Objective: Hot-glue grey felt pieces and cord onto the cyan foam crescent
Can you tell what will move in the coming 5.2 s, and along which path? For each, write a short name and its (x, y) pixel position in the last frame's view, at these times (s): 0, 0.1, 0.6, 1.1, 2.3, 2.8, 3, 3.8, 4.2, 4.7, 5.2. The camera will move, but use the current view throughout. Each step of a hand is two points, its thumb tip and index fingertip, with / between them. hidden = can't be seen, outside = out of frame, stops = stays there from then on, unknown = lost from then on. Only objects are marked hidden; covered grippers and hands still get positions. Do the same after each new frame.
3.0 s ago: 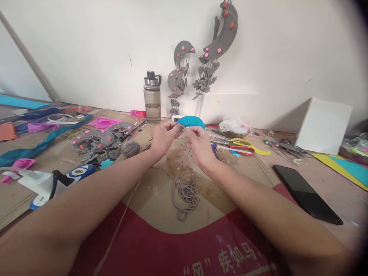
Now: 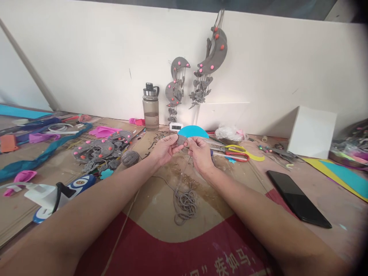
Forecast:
cyan foam crescent: (191, 132) (192, 132) (191, 133) (192, 134) (194, 134) (186, 134) (185, 130) (183, 131) (184, 129) (184, 129) (174, 124)
left hand: (179, 136)/(181, 138) (179, 136)/(181, 138) (179, 136)/(180, 138) (181, 139)/(180, 142) (182, 136)/(177, 135) (184, 143)/(184, 142) (183, 142)/(186, 143) (184, 140)/(183, 142) (183, 138)/(183, 141) (184, 137)/(183, 137) (175, 131)/(175, 133)

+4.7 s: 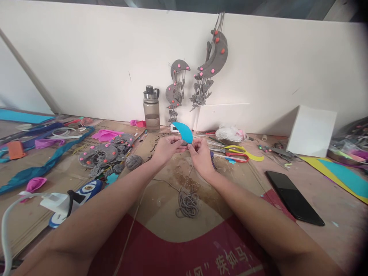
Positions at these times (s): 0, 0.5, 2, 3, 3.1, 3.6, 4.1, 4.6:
cyan foam crescent: (185, 133) (175, 128) (160, 127) (167, 127) (166, 127) (167, 126) (166, 125) (164, 125)
blue hot glue gun: (212, 154) (212, 154) (202, 152) (192, 140) stops
left hand: (185, 141)/(184, 141) (177, 135)/(176, 137) (165, 133)/(163, 135) (172, 135)/(170, 136) (172, 135)/(170, 136) (171, 136)/(171, 135) (170, 135)/(169, 135) (169, 134)/(167, 135)
right hand: (190, 145)/(194, 142) (187, 146)/(185, 149) (207, 158)/(210, 158) (189, 150)/(188, 145) (189, 150)/(187, 145) (189, 151)/(188, 145) stops

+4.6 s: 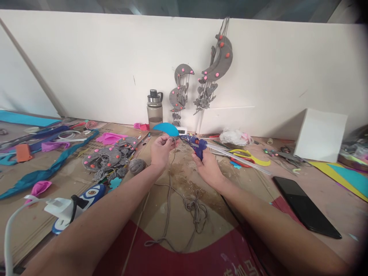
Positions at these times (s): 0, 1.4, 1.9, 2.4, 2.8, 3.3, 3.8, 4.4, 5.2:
cyan foam crescent: (168, 129) (172, 130) (182, 133) (179, 133) (178, 134) (178, 133) (180, 132) (180, 131) (186, 131)
blue hot glue gun: (198, 145) hidden (207, 155) stops
left hand: (173, 138)/(171, 138) (174, 138)/(173, 138) (178, 141)/(179, 140) (179, 142)/(179, 142) (181, 142)/(178, 144) (182, 142)/(178, 144) (182, 141)/(181, 142) (180, 139)/(179, 140) (182, 140)/(178, 141)

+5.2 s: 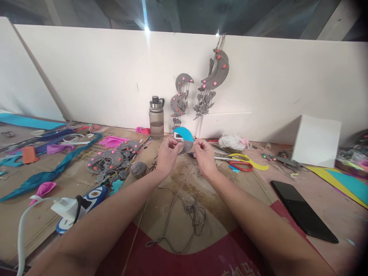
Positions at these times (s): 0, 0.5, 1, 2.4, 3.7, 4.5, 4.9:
cyan foam crescent: (186, 135) (184, 139) (193, 141) (172, 138) (174, 140) stops
left hand: (182, 144)/(178, 145) (188, 150)/(184, 148) (185, 148)/(182, 148) (166, 144)/(165, 145) (167, 145)/(166, 147) stops
right hand: (193, 143)/(194, 146) (188, 147)/(188, 149) (187, 149)/(187, 149) (174, 168)/(171, 173) (173, 177)/(172, 178) outside (199, 160)/(205, 160)

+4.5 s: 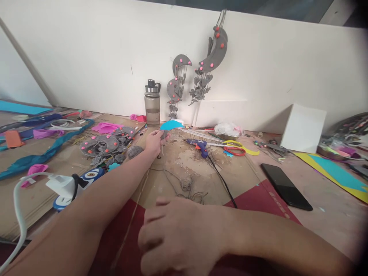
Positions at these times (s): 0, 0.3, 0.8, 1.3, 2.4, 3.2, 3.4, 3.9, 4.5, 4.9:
cyan foam crescent: (171, 126) (171, 126) (173, 125) (177, 128) (183, 130) (183, 129) (182, 128) (181, 127) (177, 125) (178, 126)
blue hot glue gun: (201, 146) (199, 143) (202, 134) (197, 134) (195, 139) (195, 140) (196, 139) (196, 139) (200, 136) (198, 145)
loose grey cord: (189, 189) (188, 198) stops
left hand: (164, 130)/(164, 132) (165, 130)/(164, 132) (168, 131)/(166, 132) (173, 133)/(172, 133) (178, 135)/(176, 135) (177, 134)/(174, 133) (176, 133)/(174, 133) (174, 132)/(172, 132) (170, 131)/(167, 131) (172, 132)/(171, 129)
right hand: outside/(149, 269) (196, 143)/(201, 144) (204, 144)/(209, 140) (192, 146)/(195, 136) (191, 148)/(192, 140) (192, 149)/(192, 140) (192, 148)/(192, 139) (193, 148)/(194, 139) (195, 145)/(197, 140) (200, 145)/(203, 145)

